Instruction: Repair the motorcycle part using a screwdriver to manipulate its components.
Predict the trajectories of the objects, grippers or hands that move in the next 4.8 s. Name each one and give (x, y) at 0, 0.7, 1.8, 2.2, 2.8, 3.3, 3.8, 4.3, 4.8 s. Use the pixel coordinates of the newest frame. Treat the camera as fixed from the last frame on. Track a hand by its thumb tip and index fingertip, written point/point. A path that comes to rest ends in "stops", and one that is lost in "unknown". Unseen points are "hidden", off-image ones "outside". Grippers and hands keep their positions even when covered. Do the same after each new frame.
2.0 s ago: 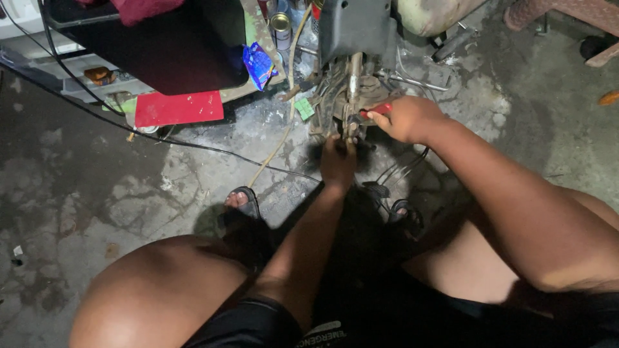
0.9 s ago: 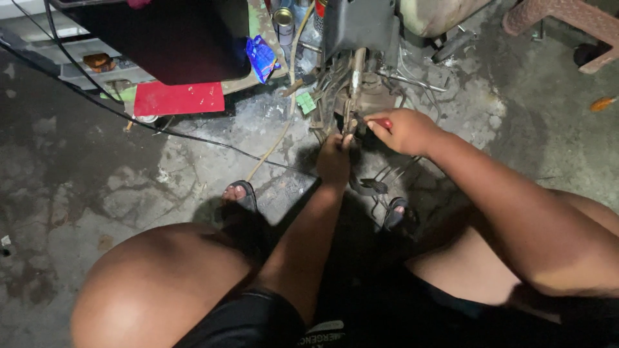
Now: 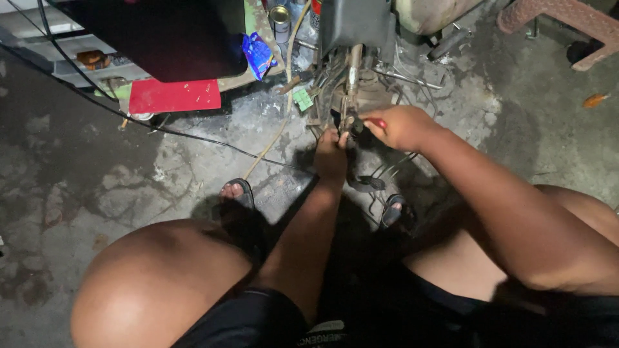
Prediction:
red-handled brush tool: (377, 124) (375, 127) (380, 114) (374, 116) (387, 85) (406, 82) (371, 104) (371, 104) (381, 101)
left hand: (347, 133)/(336, 136) (354, 132)/(341, 129) (356, 134)/(345, 139) (359, 130)/(348, 133) (383, 119)/(357, 106) (362, 111)/(336, 99) (363, 121)/(356, 134) (358, 127)/(350, 131) (357, 130)/(348, 131)
right hand: (368, 124)/(362, 121) (368, 131)/(361, 122) (376, 119)/(368, 113) (368, 121)/(360, 116) (380, 84)/(387, 109) (395, 94)/(391, 89) (363, 107)/(354, 99) (369, 108)/(366, 103) (376, 106)/(370, 102)

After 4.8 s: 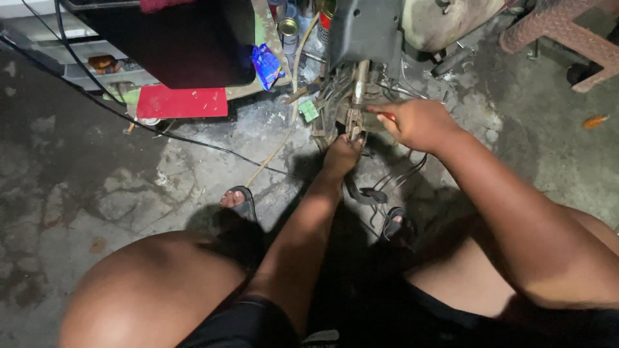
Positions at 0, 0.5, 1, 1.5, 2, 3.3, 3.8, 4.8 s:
red-handled brush tool: (387, 115) (384, 113) (385, 117) (385, 123) (382, 125) (388, 122) (386, 131) (392, 126)
right hand: (382, 120)/(376, 115) (375, 118)/(369, 116) (378, 118)/(383, 123) (377, 128)/(382, 135) (374, 127)/(373, 131) (380, 121)/(373, 122) (374, 129)/(374, 143) (381, 118)/(378, 126)

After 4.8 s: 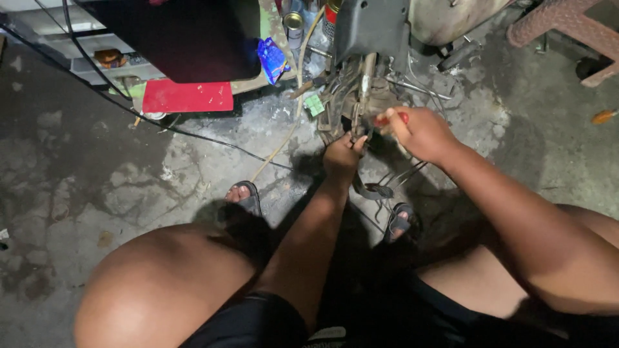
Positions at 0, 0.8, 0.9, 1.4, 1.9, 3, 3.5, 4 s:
red-handled brush tool: (398, 118) (400, 120) (397, 115) (393, 142) (405, 139) (397, 115) (384, 117) (394, 115)
right hand: (386, 110)/(383, 118) (388, 120)/(386, 122) (390, 118)/(379, 108) (383, 140)/(389, 156) (395, 142)/(397, 143) (388, 113)/(382, 113) (373, 117)/(373, 114) (387, 116)/(385, 116)

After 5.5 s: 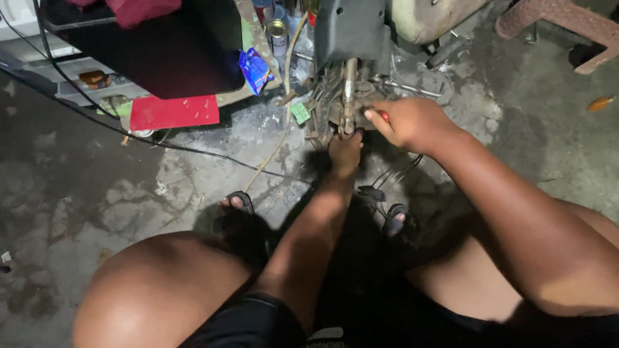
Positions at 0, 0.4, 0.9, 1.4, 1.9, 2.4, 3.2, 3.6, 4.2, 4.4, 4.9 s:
red-handled brush tool: (382, 115) (364, 121) (369, 121) (374, 116) (365, 116) (368, 123) (379, 131) (372, 129) (362, 135) (369, 132) (384, 124)
left hand: (354, 129)/(346, 133) (354, 133)/(350, 136) (359, 137)/(353, 142) (361, 137)/(345, 130) (357, 139)/(347, 146) (358, 138)/(346, 140) (354, 140)/(344, 145) (348, 139)/(349, 140) (342, 140)/(335, 134) (361, 134)/(338, 128) (349, 131)/(343, 131)
right hand: (372, 114)/(376, 116) (354, 126)/(351, 119) (362, 125)/(356, 118) (365, 119)/(364, 118) (353, 118)/(355, 116) (361, 128)/(357, 120) (381, 137)/(388, 135) (368, 133)/(368, 125) (356, 138)/(345, 123) (387, 125)/(403, 134) (382, 125)/(387, 123)

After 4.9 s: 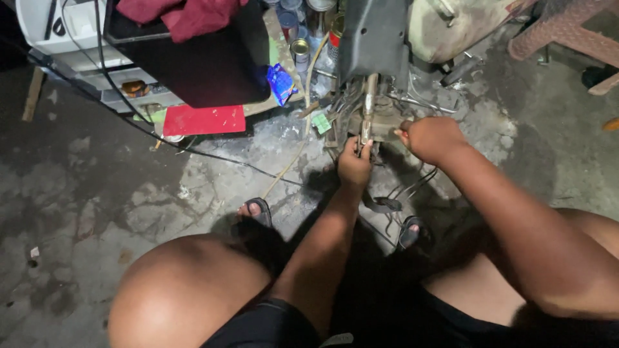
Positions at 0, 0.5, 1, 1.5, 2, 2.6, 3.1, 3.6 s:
red-handled brush tool: (403, 132) (401, 137) (416, 132) (394, 122) (375, 115) (382, 116) (369, 117) (377, 112)
left hand: (369, 140)/(362, 139) (368, 142)/(360, 142) (365, 147)/(367, 155) (371, 149)/(371, 158) (371, 142)/(365, 150) (374, 144)/(365, 151) (372, 143)/(366, 153) (373, 141)/(369, 148)
right hand: (402, 133)/(406, 132) (393, 138)/(399, 138) (419, 145)/(444, 157) (398, 131)/(413, 133) (394, 125)/(401, 131) (399, 124)/(405, 128) (392, 121)/(402, 128) (394, 116)/(402, 125)

